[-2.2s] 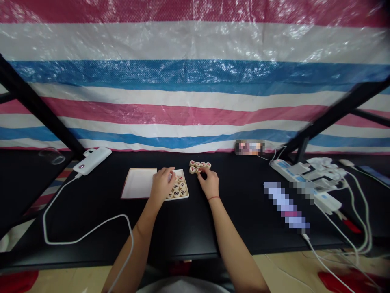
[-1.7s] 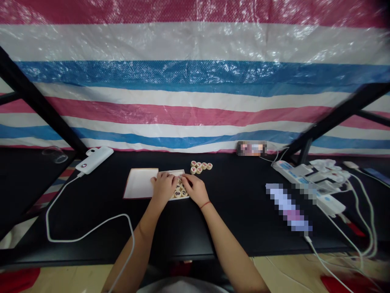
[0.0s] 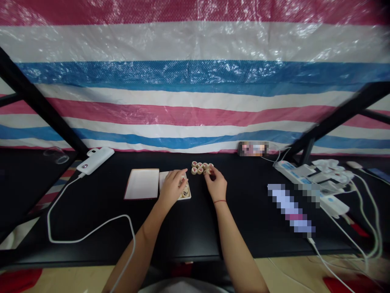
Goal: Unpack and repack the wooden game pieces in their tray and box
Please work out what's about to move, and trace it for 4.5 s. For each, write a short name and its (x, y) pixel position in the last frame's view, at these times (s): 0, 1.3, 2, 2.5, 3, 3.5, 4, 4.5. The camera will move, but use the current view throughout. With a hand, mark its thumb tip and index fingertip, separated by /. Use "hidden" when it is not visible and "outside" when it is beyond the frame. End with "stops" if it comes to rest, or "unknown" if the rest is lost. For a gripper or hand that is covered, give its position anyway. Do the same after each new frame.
round wooden game piece: hidden hidden (177, 170) (186, 176) (213, 171) stops
left hand: (185, 179)/(188, 170) (184, 180)/(181, 184) (178, 172)/(178, 168) (184, 181)/(186, 174) (165, 173)/(165, 172) (160, 177)/(160, 173) (160, 177)/(161, 173) (163, 175)/(164, 179)
right hand: (207, 171)/(208, 166) (185, 178)/(183, 177) (212, 172)/(215, 165) (191, 177)/(191, 174) (215, 171)/(216, 168) (211, 173)/(212, 171) (211, 174)/(212, 171) (191, 177)/(188, 180)

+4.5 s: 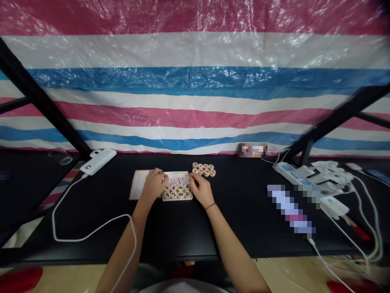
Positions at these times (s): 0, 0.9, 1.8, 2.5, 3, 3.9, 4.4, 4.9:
round wooden game piece: hidden hidden (173, 176) (197, 180) (196, 177) stops
round wooden game piece: hidden hidden hidden hidden hidden (180, 186) (207, 178) (205, 181)
round wooden game piece: hidden hidden hidden hidden hidden hidden (176, 176) (186, 185)
left hand: (165, 176)/(166, 179) (167, 184)/(167, 184) (174, 177)/(176, 172) (172, 180)/(175, 178) (172, 180)/(174, 181) (180, 186)/(180, 183) (177, 179)/(175, 174) (185, 189)/(188, 183)
right hand: (192, 177)/(189, 180) (189, 177)/(187, 183) (195, 180)/(195, 176) (197, 182)/(198, 177) (196, 181)/(197, 177) (180, 191)/(182, 183) (206, 179)/(207, 177) (185, 189)/(186, 182)

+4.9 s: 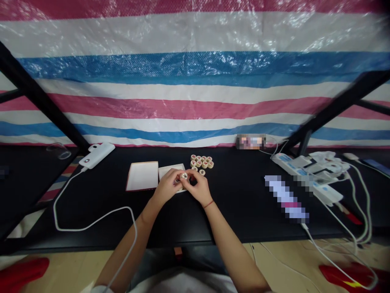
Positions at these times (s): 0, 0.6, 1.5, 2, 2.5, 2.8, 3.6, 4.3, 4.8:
round wooden game piece: (184, 176) (202, 171) (200, 169) stops
round wooden game piece: hidden hidden hidden hidden (168, 165) (171, 166) (206, 170) stops
left hand: (182, 180)/(185, 175) (176, 175)/(179, 174) (177, 175)/(176, 178) (178, 176)/(179, 175) (170, 166)/(168, 163) (174, 170)/(171, 163) (179, 175)/(181, 171) (177, 175)/(181, 172) (182, 177)/(182, 178)
right hand: (182, 180)/(183, 174) (202, 174)/(201, 168) (190, 173)/(187, 171) (187, 175)/(184, 171) (201, 170)/(203, 167) (206, 173)/(207, 170) (206, 172)/(208, 168) (206, 173)/(207, 170) (188, 173)/(182, 175)

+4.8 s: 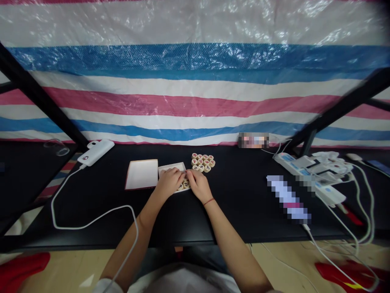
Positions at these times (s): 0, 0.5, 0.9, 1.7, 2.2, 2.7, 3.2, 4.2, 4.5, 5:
round wooden game piece: hidden (185, 172) (193, 169) (213, 170) (213, 170) hidden hidden hidden hidden hidden
round wooden game piece: hidden hidden (179, 166) (183, 173) (217, 168) (214, 168) stops
round wooden game piece: hidden hidden hidden hidden hidden hidden hidden hidden (177, 177) (186, 175)
left hand: (183, 175)/(183, 176) (184, 173)/(184, 172) (179, 170)/(178, 166) (182, 175)/(185, 170) (182, 176)/(187, 171) (182, 176)/(187, 174) (169, 195)/(166, 183) (165, 189)/(168, 186) (176, 179)/(177, 174) (186, 179)/(185, 177)
right hand: (189, 172)/(183, 174) (190, 174)/(185, 172) (193, 172)/(193, 167) (189, 176)/(189, 170) (216, 169)/(220, 164) (213, 172)/(215, 169) (183, 180)/(184, 179) (186, 175)/(187, 183) (181, 184)/(182, 175) (190, 179)/(188, 176)

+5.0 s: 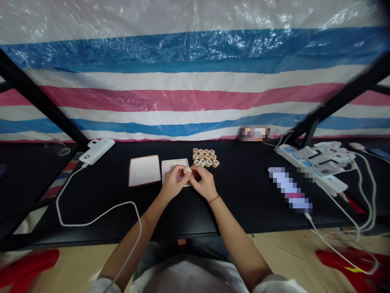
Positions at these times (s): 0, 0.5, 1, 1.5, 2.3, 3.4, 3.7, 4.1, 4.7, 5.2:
round wooden game piece: (187, 170) (189, 169) (199, 170) (198, 170) hidden hidden hidden hidden hidden hidden
round wooden game piece: hidden (161, 162) (161, 167) (172, 168) (193, 169) (198, 169) stops
round wooden game piece: hidden hidden hidden hidden hidden hidden hidden (176, 173) (207, 170) hidden
round wooden game piece: hidden hidden hidden hidden hidden hidden hidden hidden (171, 163) (193, 176)
left hand: (188, 173)/(186, 172) (165, 162)/(165, 156) (166, 165)/(167, 164) (166, 171)/(168, 170) (181, 172)/(182, 166) (175, 177)/(172, 182) (173, 178)/(172, 183) (177, 175)/(177, 174) (174, 165)/(173, 163) (191, 179)/(194, 175)
right hand: (191, 174)/(189, 171) (182, 172)/(179, 165) (195, 171)/(200, 172) (197, 172)/(198, 171) (194, 175)/(194, 172) (182, 186)/(188, 174) (182, 185)/(188, 173) (182, 185)/(188, 172) (207, 173)/(207, 168) (191, 179)/(191, 175)

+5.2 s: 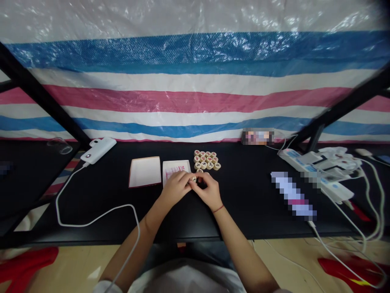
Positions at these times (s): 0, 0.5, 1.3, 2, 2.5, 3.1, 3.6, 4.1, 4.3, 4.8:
round wooden game piece: (194, 179) (207, 174) (205, 172) stops
round wooden game piece: hidden hidden hidden (191, 180) (212, 174) (212, 174) hidden hidden hidden hidden
round wooden game piece: hidden hidden hidden hidden (180, 169) (213, 169) stops
left hand: (192, 181)/(195, 178) (185, 177)/(185, 169) (181, 179)/(179, 183) (187, 176)/(187, 177) (180, 171)/(182, 165) (191, 181)/(190, 170) (188, 179)/(188, 174) (187, 179)/(188, 174) stops
right hand: (192, 182)/(193, 177) (206, 177)/(207, 173) (187, 187)/(188, 176) (190, 183)/(189, 178) (212, 174)/(214, 173) (213, 173)/(214, 168) (213, 175)/(214, 171) (223, 178)/(218, 166) (223, 178)/(219, 165) (213, 176)/(214, 170)

